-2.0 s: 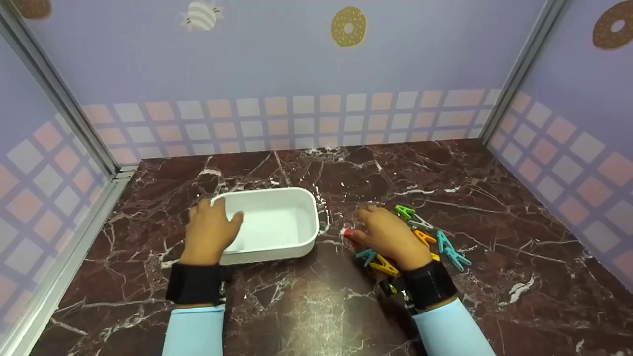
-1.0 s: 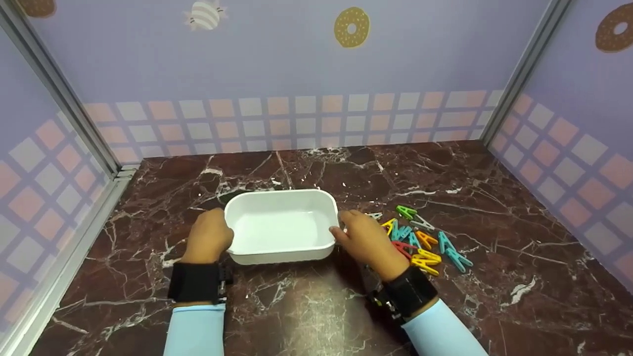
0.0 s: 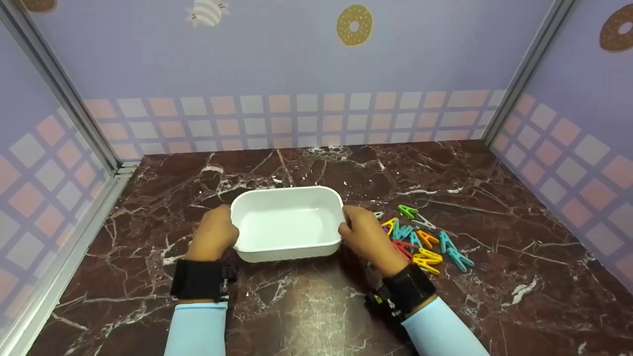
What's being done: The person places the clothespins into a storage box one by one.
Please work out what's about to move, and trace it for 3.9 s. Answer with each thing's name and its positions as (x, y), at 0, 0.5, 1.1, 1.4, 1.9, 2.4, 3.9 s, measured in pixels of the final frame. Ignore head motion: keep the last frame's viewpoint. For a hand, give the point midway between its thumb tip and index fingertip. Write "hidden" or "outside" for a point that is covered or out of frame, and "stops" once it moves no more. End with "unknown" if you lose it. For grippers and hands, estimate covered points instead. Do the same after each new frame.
white plastic storage box: (289, 223) (292, 223) (314, 222) (321, 222) (320, 222) (313, 227) (317, 250)
left hand: (225, 221) (230, 222) (253, 219) (260, 220) (260, 221) (253, 219) (262, 209)
right hand: (340, 221) (348, 223) (366, 214) (373, 212) (371, 211) (367, 217) (353, 222)

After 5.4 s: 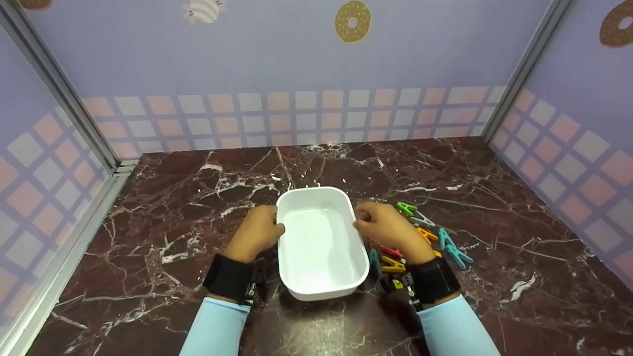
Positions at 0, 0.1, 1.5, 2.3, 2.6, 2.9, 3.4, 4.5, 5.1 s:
white plastic storage box: (320, 243) (321, 245) (323, 249) (323, 248) (323, 249) (324, 252) (326, 258) (326, 261) (329, 268)
red clothespin: hidden hidden hidden hidden hidden hidden (371, 228) (334, 226) (331, 239)
left hand: (275, 223) (274, 224) (279, 215) (281, 219) (283, 217) (283, 220) (283, 225) (282, 225) (291, 218)
right hand: (352, 218) (355, 221) (363, 233) (358, 234) (355, 236) (352, 236) (368, 229) (330, 225) (328, 238)

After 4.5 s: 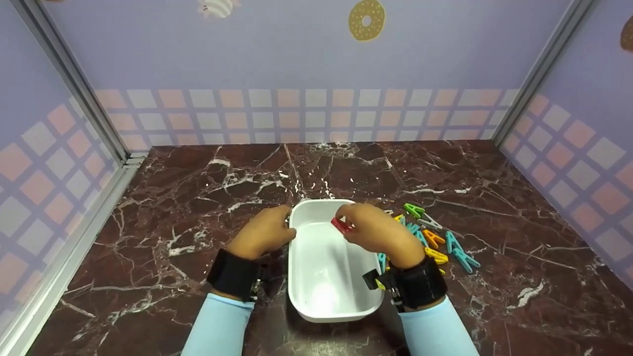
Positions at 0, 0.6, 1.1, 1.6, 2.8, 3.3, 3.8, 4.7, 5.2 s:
red clothespin: (341, 225) (338, 238) (333, 242) (332, 246) (333, 252) stops
right hand: (337, 224) (335, 237) (329, 239) (328, 242) (326, 231) (362, 205) (377, 214) (376, 229) (368, 232)

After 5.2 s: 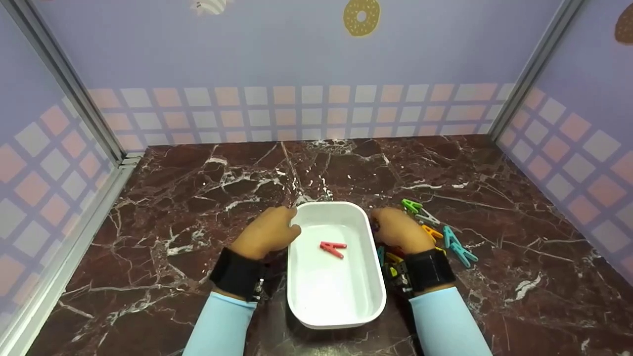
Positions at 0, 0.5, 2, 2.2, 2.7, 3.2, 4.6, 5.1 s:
purple clothespin: hidden (377, 222) (337, 232) (335, 238) (331, 248) (327, 257) (336, 261) (336, 261)
right hand: (366, 228) (371, 224) (332, 230) (330, 235) (327, 246) (329, 254) (353, 209) (381, 218)

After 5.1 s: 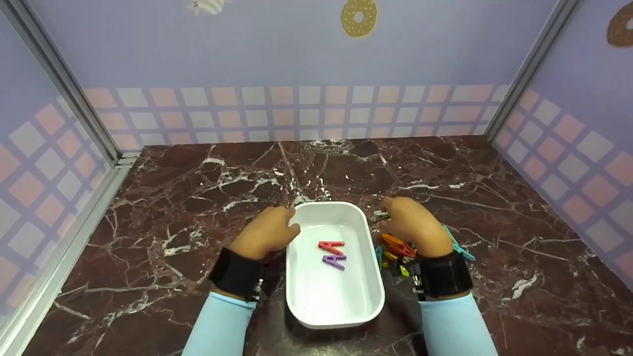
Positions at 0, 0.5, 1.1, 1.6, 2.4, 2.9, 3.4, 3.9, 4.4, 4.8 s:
teal clothespin: (379, 256) hidden hidden hidden (374, 232) (373, 217) (359, 218) (339, 229) (323, 245) (324, 250)
right hand: (378, 217) (372, 236) (359, 228) (366, 230) (365, 225) (371, 214) (356, 216) (335, 226) (324, 246) (324, 250)

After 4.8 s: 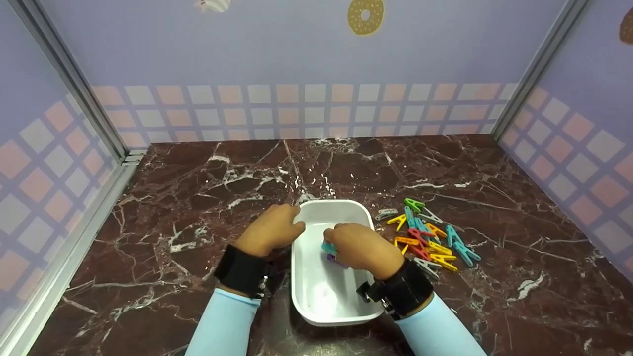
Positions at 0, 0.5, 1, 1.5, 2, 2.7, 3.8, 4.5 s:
right hand: (328, 248) (329, 245) (324, 239) (361, 203) (381, 207) (385, 205) (366, 218) (370, 211)

